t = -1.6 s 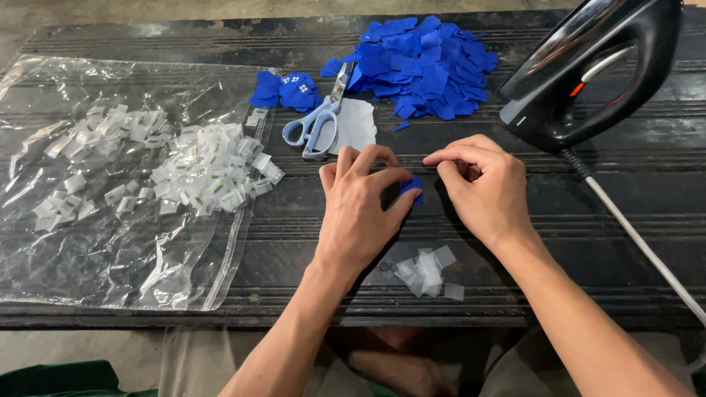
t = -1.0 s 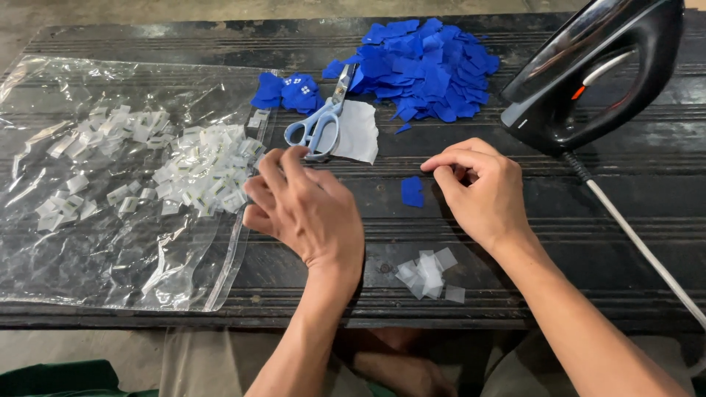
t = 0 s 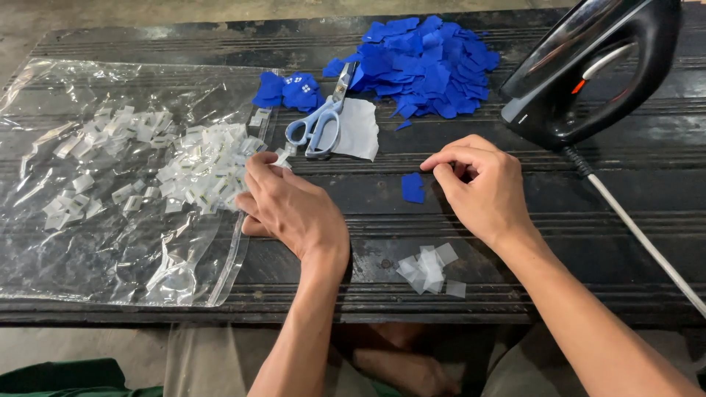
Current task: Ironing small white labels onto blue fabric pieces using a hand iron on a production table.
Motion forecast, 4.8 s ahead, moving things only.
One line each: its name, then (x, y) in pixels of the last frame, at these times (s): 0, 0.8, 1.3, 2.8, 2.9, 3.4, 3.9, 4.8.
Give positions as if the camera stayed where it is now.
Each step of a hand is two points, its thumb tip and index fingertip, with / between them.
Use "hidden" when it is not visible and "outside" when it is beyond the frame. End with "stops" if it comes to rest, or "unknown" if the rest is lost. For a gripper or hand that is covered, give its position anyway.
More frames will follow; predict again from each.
small translucent white label: (284, 158) (285, 159) (276, 148) (289, 150) (282, 153) (402, 167) (410, 165) (410, 172)
left hand: (288, 178)/(279, 164) (297, 158)/(288, 155) (279, 149)/(275, 141) (291, 158)/(281, 155) (287, 161)/(278, 158) (409, 175)/(401, 170) (410, 174)/(409, 151) (406, 183)/(411, 166)
right hand: (441, 165)/(424, 167) (438, 165)/(423, 167) (437, 166)/(422, 167) (439, 164)/(423, 168) (438, 165)/(423, 168) (421, 160)/(413, 164) (415, 160)/(412, 169) (408, 171)/(414, 152)

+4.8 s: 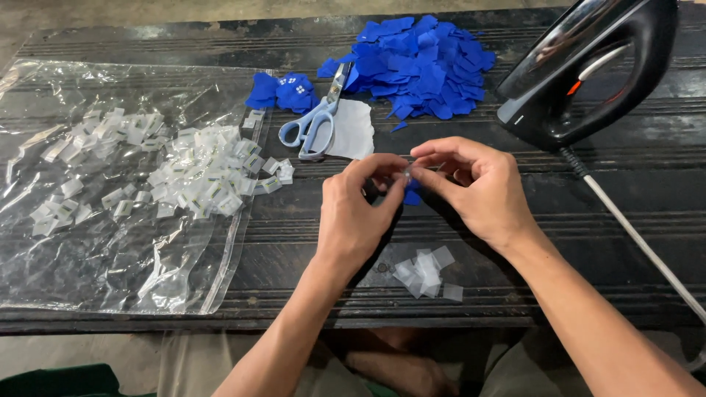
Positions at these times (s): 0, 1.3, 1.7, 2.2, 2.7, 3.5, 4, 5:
left hand: (402, 185)/(407, 167) (401, 168)/(397, 155) (406, 192)/(398, 183) (407, 197)/(403, 186) stops
right hand: (404, 172)/(409, 154) (405, 179)/(408, 158) (416, 186)/(417, 166) (414, 193)/(414, 173) (419, 194)/(415, 174) (415, 185)/(411, 173) (419, 194)/(414, 173) (420, 184)/(415, 172)

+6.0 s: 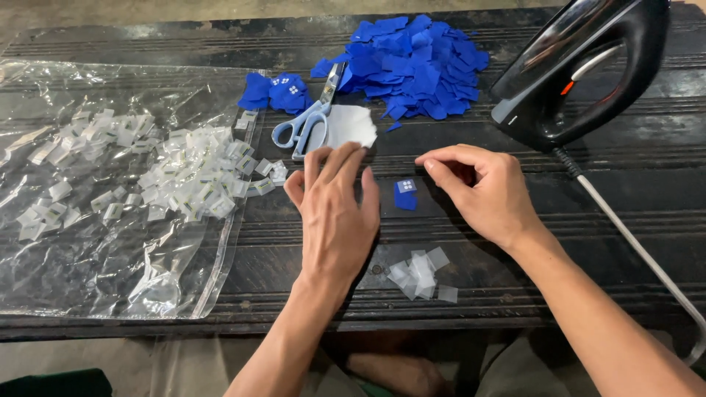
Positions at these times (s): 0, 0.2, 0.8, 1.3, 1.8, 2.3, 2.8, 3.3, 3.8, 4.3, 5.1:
white paper sheet: (347, 129) (396, 124) (414, 173) (410, 191) (409, 194) stops
black hand iron: (584, 68) (584, 68) (584, 68) (584, 68) (584, 68) (584, 68) (584, 68) (584, 68) (586, 57) (555, 65) (544, 154)
left hand: (368, 173)/(363, 155) (408, 188)/(413, 158) (368, 159)/(347, 134) (388, 184)/(385, 168) (402, 196)/(389, 171) (407, 204)/(395, 169) (403, 205)/(397, 179) (409, 204)/(400, 180) stops
right hand: (426, 156)/(420, 159) (453, 129)/(423, 160) (442, 157)/(439, 172) (425, 181)/(442, 183) (424, 185)/(432, 173) (423, 190)/(425, 178) (423, 184)/(427, 171) (563, 101)/(619, 135) (618, 68)/(606, 82) (598, 45)/(594, 81) (495, 112)/(548, 109)

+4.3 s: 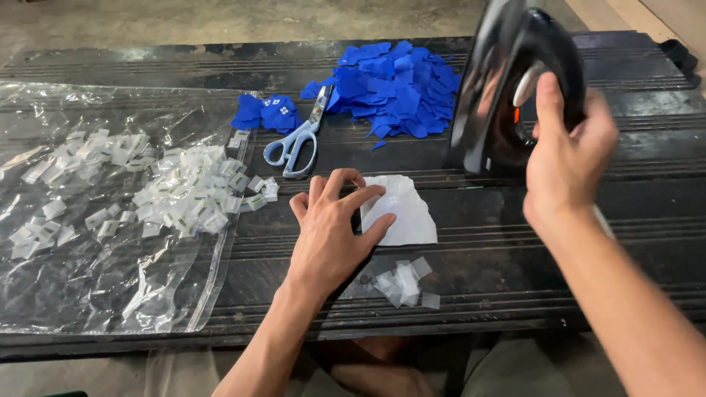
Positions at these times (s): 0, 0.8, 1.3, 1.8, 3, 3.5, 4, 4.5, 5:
black hand iron: (516, 94) (512, 171) (508, 171) (504, 170) (508, 176) (505, 152) (519, 86) (537, 92) (533, 96)
right hand: (551, 78)/(550, 108) (468, 134)/(515, 130) (459, 141)/(506, 132) (457, 138)/(505, 142) (462, 144)/(507, 148) (501, 95)/(529, 105) (591, 37)/(561, 85) (615, 76)/(569, 114) (581, 125)/(585, 130)

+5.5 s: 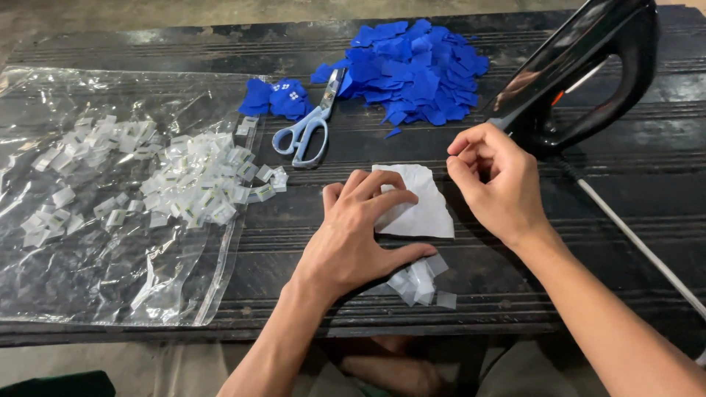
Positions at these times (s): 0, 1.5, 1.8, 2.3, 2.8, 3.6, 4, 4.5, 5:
white paper sheet: (413, 202) (351, 157) (344, 149) (340, 145) stops
left hand: (435, 252)/(416, 208) (340, 190)/(353, 166) (337, 188)/(343, 167) (363, 182)/(366, 164) (412, 213)/(398, 187) (399, 196)/(400, 190) (401, 185)/(405, 180) stops
right hand: (453, 160)/(452, 158) (433, 187)/(418, 189) (434, 185)/(419, 188) (436, 182)/(424, 185) (406, 192)/(407, 174) (411, 187)/(414, 168) (409, 190)/(411, 179) stops

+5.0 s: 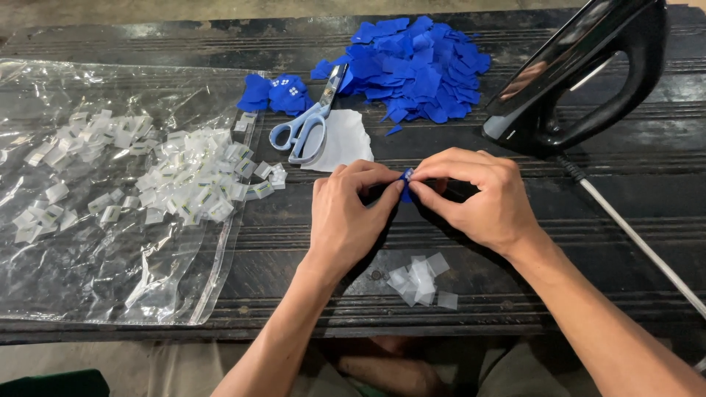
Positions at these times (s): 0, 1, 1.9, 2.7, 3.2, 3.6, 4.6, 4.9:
small blue fabric piece: (406, 185) (401, 179) (396, 181) (396, 181) (380, 164) (311, 102) (289, 100) (289, 100)
small translucent white label: (407, 174) (425, 165) (422, 214) (415, 268) hidden hidden hidden hidden
left hand: (401, 186)/(405, 179) (391, 178)/(397, 172) (384, 178)/(388, 175) (384, 178)/(390, 173) (370, 167)/(368, 160) (304, 104)/(305, 99) (367, 142)/(370, 124) (411, 145)/(406, 127)
right hand: (409, 183)/(410, 182) (425, 169)/(427, 170) (427, 213)/(419, 204) (418, 280)/(402, 259) (430, 157)/(426, 170) (433, 166)/(427, 180) stops

